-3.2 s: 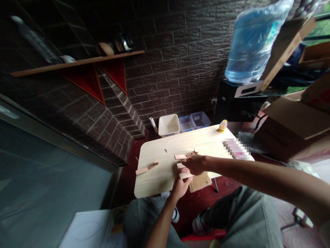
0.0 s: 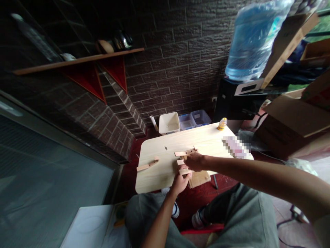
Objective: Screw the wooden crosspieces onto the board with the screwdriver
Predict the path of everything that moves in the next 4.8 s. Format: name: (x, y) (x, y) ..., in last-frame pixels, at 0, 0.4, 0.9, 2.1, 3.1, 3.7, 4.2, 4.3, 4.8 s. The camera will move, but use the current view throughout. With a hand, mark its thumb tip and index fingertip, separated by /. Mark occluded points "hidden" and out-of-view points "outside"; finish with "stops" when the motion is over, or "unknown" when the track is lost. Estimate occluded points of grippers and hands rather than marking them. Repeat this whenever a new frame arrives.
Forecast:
yellow and black screwdriver: (186, 158) (186, 158) (185, 158) (188, 158) hidden (196, 157) (197, 156) (198, 156) hidden

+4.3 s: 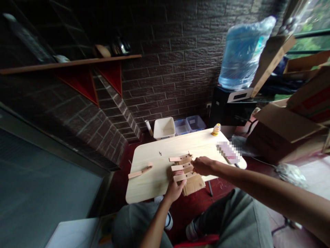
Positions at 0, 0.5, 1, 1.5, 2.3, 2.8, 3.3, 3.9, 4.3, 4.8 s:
right hand: (194, 170)/(195, 166) (188, 172)/(186, 170) (187, 172)/(185, 172) (190, 170)/(190, 168) (193, 169)/(192, 171) (194, 169)/(193, 171) (195, 169)/(193, 171) (195, 167)/(194, 169) (193, 169)/(191, 168) (189, 170)/(189, 168)

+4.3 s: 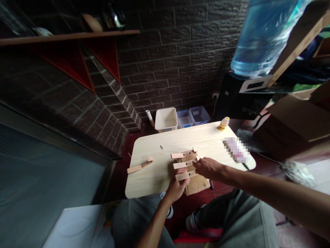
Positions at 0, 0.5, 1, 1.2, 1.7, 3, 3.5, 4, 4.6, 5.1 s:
right hand: (198, 171)/(196, 168) (194, 173)/(194, 170) (191, 172)/(190, 174) (191, 171)/(191, 174) (193, 173)/(192, 170) (199, 173)/(198, 170) (193, 177)/(193, 173) (190, 174)/(190, 176) (188, 172)/(188, 174) (192, 176)/(191, 173)

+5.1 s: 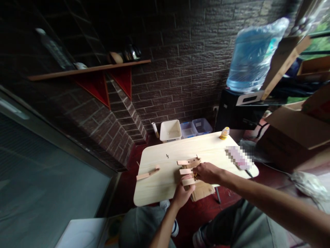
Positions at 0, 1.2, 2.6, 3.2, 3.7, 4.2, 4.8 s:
yellow and black screwdriver: hidden (214, 164) (219, 163) (221, 170) (220, 174) (221, 180) (226, 177)
wooden crosspiece: (148, 174) (148, 174) (148, 174) (148, 174) (148, 174) (149, 175) (201, 182)
wooden board with attached crosspieces: (196, 179) (196, 169) (195, 172) stops
small dark screw: (168, 157) (168, 157) hidden (171, 161) stops
left hand: (193, 186)/(191, 178) (187, 172)/(187, 169) (170, 154)/(169, 154) (173, 163)/(172, 160) (170, 169)/(172, 165) (144, 178)/(143, 178) (187, 188)/(188, 186)
right hand: (198, 177)/(196, 175) (215, 165)/(214, 163) (223, 166)/(220, 165) (226, 175)/(223, 173) (226, 179)/(223, 176) (225, 184)/(222, 182) (221, 182)/(217, 174)

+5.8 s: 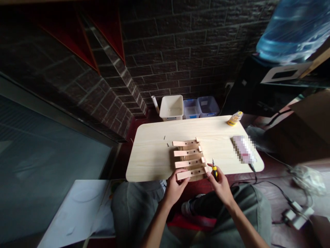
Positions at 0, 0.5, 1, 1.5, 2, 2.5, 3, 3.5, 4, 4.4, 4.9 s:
yellow and black screwdriver: (215, 170) (213, 170) (211, 170) (210, 169) (211, 170) (211, 172) (211, 171) (220, 175) (228, 170) (232, 170) (227, 175)
left hand: (188, 179)/(186, 173) (189, 178)/(186, 170) (186, 174)/(185, 168) (186, 174)/(185, 168) (186, 175)/(186, 168) (187, 176)/(186, 169) (187, 176)/(186, 170) (176, 179)/(175, 167) unknown
right hand: (208, 174)/(208, 165) (205, 177)/(206, 168) (204, 174)/(203, 171) (204, 173)/(204, 172) (204, 175)/(205, 174) (205, 176)/(205, 174) (204, 175)/(204, 174) (214, 183)/(214, 172) (222, 173)/(220, 166) (225, 173)/(222, 166) (221, 179)/(218, 170)

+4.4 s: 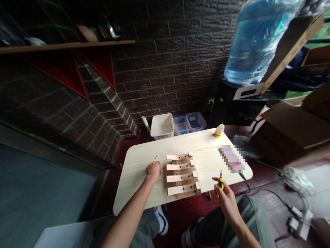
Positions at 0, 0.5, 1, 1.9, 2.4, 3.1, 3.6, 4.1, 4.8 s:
yellow and black screwdriver: (221, 181) (217, 187) (209, 188) (202, 180) (196, 178) (215, 188) (209, 189) (206, 189) (206, 189)
wooden crosspiece: (184, 188) (184, 188) (184, 188) (184, 188) (184, 188) (184, 188) (193, 189) (190, 189) (189, 189)
small dark screw: (157, 169) (156, 171) (169, 180) (182, 189) (189, 179) (193, 187) (194, 187) (190, 183) (195, 188)
left hand: (160, 170)/(159, 169) (154, 178)/(157, 174) (169, 180)/(168, 177) (181, 194)/(183, 188) (191, 187)/(192, 177) (192, 189)/(194, 186) (192, 189)/(194, 188) (189, 184)/(192, 182) (192, 190)/(195, 190)
right hand: (216, 186)/(213, 179) (212, 192)/(209, 184) (202, 192)/(202, 196) (198, 189)/(198, 190) (191, 188)/(190, 187) (210, 192)/(207, 190) (205, 192)/(202, 182) (201, 193)/(199, 183) (201, 193)/(199, 184)

